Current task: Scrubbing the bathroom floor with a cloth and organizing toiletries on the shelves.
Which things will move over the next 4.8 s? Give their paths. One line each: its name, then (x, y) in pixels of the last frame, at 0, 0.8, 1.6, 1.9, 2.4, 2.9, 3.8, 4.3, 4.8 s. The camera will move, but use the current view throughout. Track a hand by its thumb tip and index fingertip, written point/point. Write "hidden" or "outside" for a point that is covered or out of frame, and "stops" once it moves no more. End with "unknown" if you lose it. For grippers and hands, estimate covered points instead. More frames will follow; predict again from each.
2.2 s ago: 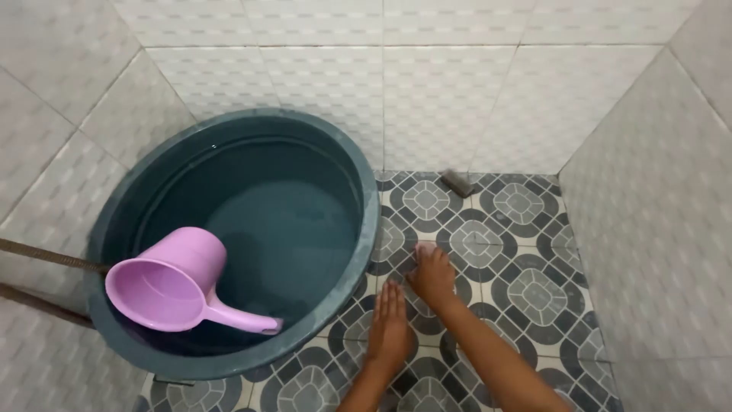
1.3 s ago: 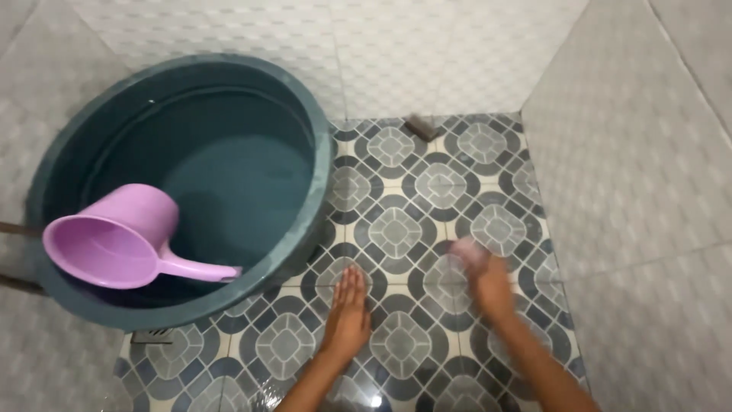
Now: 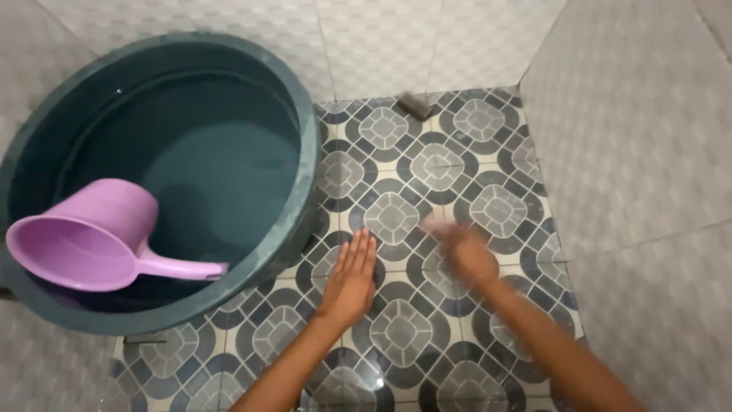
pink scrub brush: (439, 227) (453, 170) (434, 170) (370, 228) (260, 327) outside (239, 353) (262, 340) outside
left hand: (370, 278)/(371, 237) (315, 327)/(302, 289) (308, 324)/(301, 286) (290, 351)/(280, 311) (218, 407)/(200, 378) outside outside outside outside
right hand: (449, 249)/(439, 235) (446, 178)/(449, 174) (413, 187)/(407, 177) (317, 383)/(301, 375) outside outside (247, 370)/(240, 352) (272, 385)/(259, 374) outside

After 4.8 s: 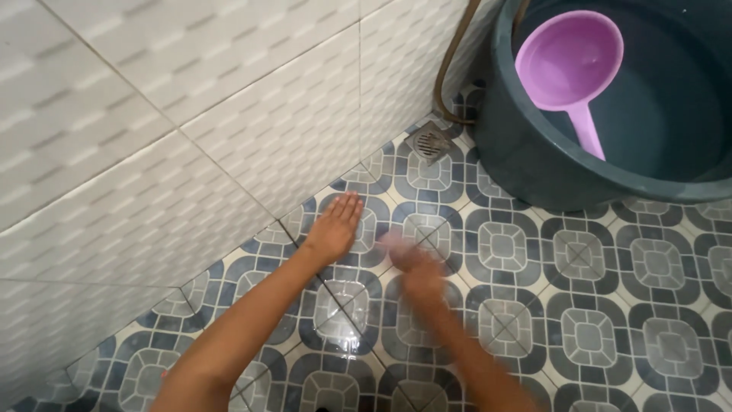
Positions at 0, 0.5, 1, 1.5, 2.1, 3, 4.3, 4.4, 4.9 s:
pink scrub brush: (397, 246) (329, 284) (388, 231) (476, 192) (395, 195) (340, 217) (394, 155) (356, 175) (371, 168)
left hand: (350, 227)/(359, 200) (347, 229)/(352, 204) (343, 225)/(346, 200) (329, 232)/(331, 209) (293, 239)/(305, 207) (299, 236)/(313, 209) (296, 229)/(307, 201) (291, 231)/(306, 202) (292, 223)/(306, 195)
right hand: (406, 275)/(401, 257) (342, 310)/(329, 285) (389, 258)/(389, 243) (462, 196)/(473, 204) (388, 213)/(385, 209) (349, 229)/(346, 219) (398, 170)/(394, 153) (365, 193)/(355, 180) (375, 174)/(377, 174)

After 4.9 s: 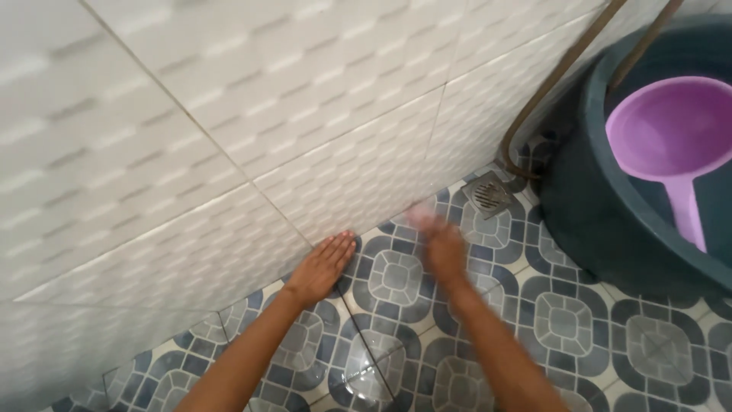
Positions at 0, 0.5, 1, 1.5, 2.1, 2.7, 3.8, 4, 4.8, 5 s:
pink scrub brush: (423, 219) (358, 267) (467, 208) (333, 270) (412, 211) (435, 238) (440, 203) (357, 253) (415, 266) (360, 295)
left hand: (335, 266)/(353, 240) (338, 259)/(352, 233) (326, 243)/(346, 217) (322, 244)/(339, 215) (323, 264)/(339, 242) (321, 251)/(338, 225) (327, 249)/(345, 227) (331, 247)/(346, 224) (332, 247)/(348, 222) (339, 249)/(359, 220)
right hand: (427, 226)/(428, 225) (357, 282)/(355, 271) (460, 224)/(461, 206) (343, 292)/(334, 270) (410, 227)/(410, 213) (434, 254)/(437, 254) (436, 218)/(439, 200) (357, 268)/(351, 251) (416, 286)/(415, 272) (371, 324)/(359, 293)

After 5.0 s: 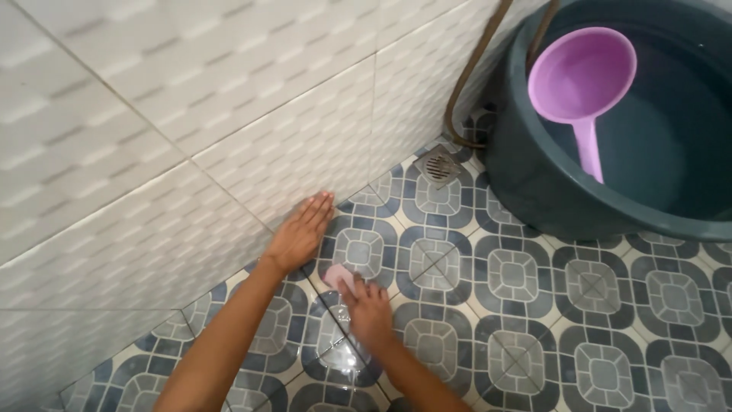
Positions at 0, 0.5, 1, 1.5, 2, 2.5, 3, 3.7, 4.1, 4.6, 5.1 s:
pink scrub brush: (341, 279) (501, 240) (460, 254) (497, 278) (495, 274) (491, 270) (509, 266) (449, 276) (384, 284) (390, 297) (440, 401)
pink plastic water dipper: (582, 77) (582, 77) (582, 77) (595, 67) (687, 112) (647, 100) (662, 108) (549, 197) (376, 264) (359, 275) (336, 262)
left hand: (314, 237)/(331, 205) (334, 235)/(354, 206) (601, 168)/(578, 160) (588, 131)/(563, 123) (653, 143)/(619, 157) (605, 134)/(602, 133) (631, 123)/(618, 135) (492, 235)/(476, 257) (350, 302)/(347, 296) (338, 308)/(334, 325) (307, 296)/(309, 314)
right hand: (355, 306)/(340, 278) (488, 259)/(499, 238) (454, 284)/(457, 260) (484, 303)/(498, 278) (483, 300)/(496, 275) (490, 275)/(501, 262) (496, 290)/(511, 265) (449, 277)/(461, 256) (399, 274)/(386, 272) (401, 290)/(383, 288) (433, 406)/(420, 386)

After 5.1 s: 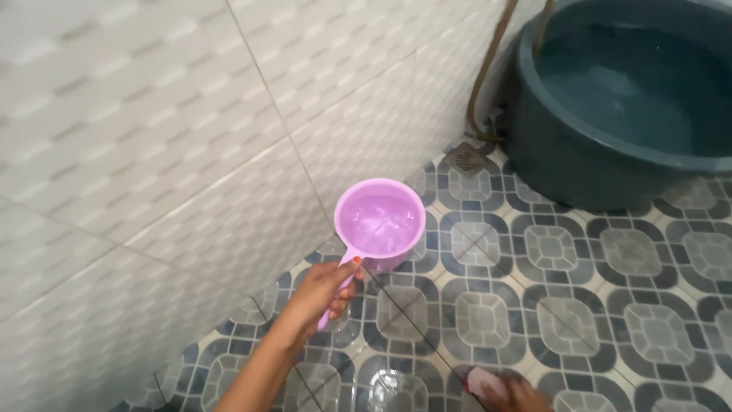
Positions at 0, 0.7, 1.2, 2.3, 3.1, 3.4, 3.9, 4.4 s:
pink scrub brush: (486, 385) (376, 265) (379, 263) hidden hidden hidden (517, 267) (592, 266)
pink plastic water dipper: (380, 222) (344, 204) (335, 217) (357, 225) (449, 244) (470, 243) (477, 234) (518, 209)
left hand: (355, 262)/(357, 280) (324, 250)/(330, 268) (319, 262)/(324, 279) (335, 271)/(336, 294) (422, 286)/(416, 307) (436, 286)/(430, 307) (450, 277)/(442, 298) (487, 257)/(470, 278)
right hand: (479, 391)/(463, 371) (393, 288)/(381, 269) (388, 286)/(380, 267) (358, 275)/(355, 264) (438, 311)/(441, 295) (475, 278)/(479, 269) (512, 278)/(509, 269) (584, 275)/(589, 268)

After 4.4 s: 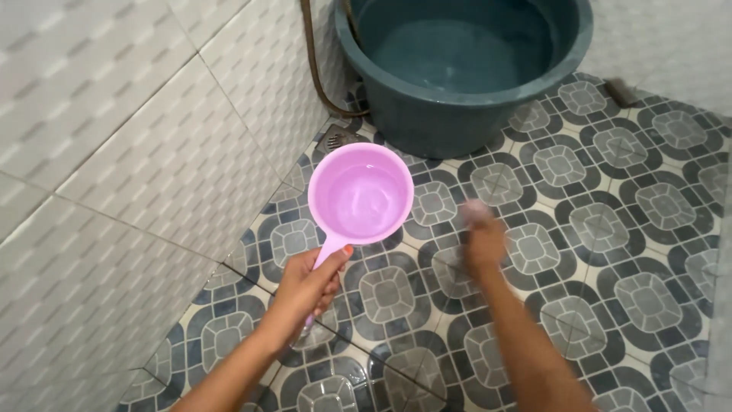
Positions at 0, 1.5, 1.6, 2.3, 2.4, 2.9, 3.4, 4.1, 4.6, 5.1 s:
pink scrub brush: (476, 214) (318, 267) (331, 263) (425, 238) (439, 234) (511, 215) (494, 206) (469, 193) (401, 221) (426, 200)
pink plastic water dipper: (360, 195) (384, 170) (382, 169) (376, 169) (377, 167) (362, 168) (381, 168) (372, 163) (365, 160) (362, 159)
left hand: (344, 250)/(339, 275) (378, 222)/(376, 244) (376, 219)/(374, 242) (371, 220)/(371, 244) (371, 219)/(370, 242) (360, 220)/(361, 244) (375, 220)/(374, 244) (369, 217)/(370, 243) (362, 212)/(363, 237) (361, 213)/(364, 238)
right hand: (471, 224)/(475, 217) (360, 262)/(366, 262) (369, 251)/(372, 238) (362, 253)/(355, 248) (353, 264)/(354, 248) (499, 227)/(507, 205) (337, 297)/(334, 281) (467, 202)/(464, 190) (408, 238)/(398, 226) (429, 209)/(419, 209)

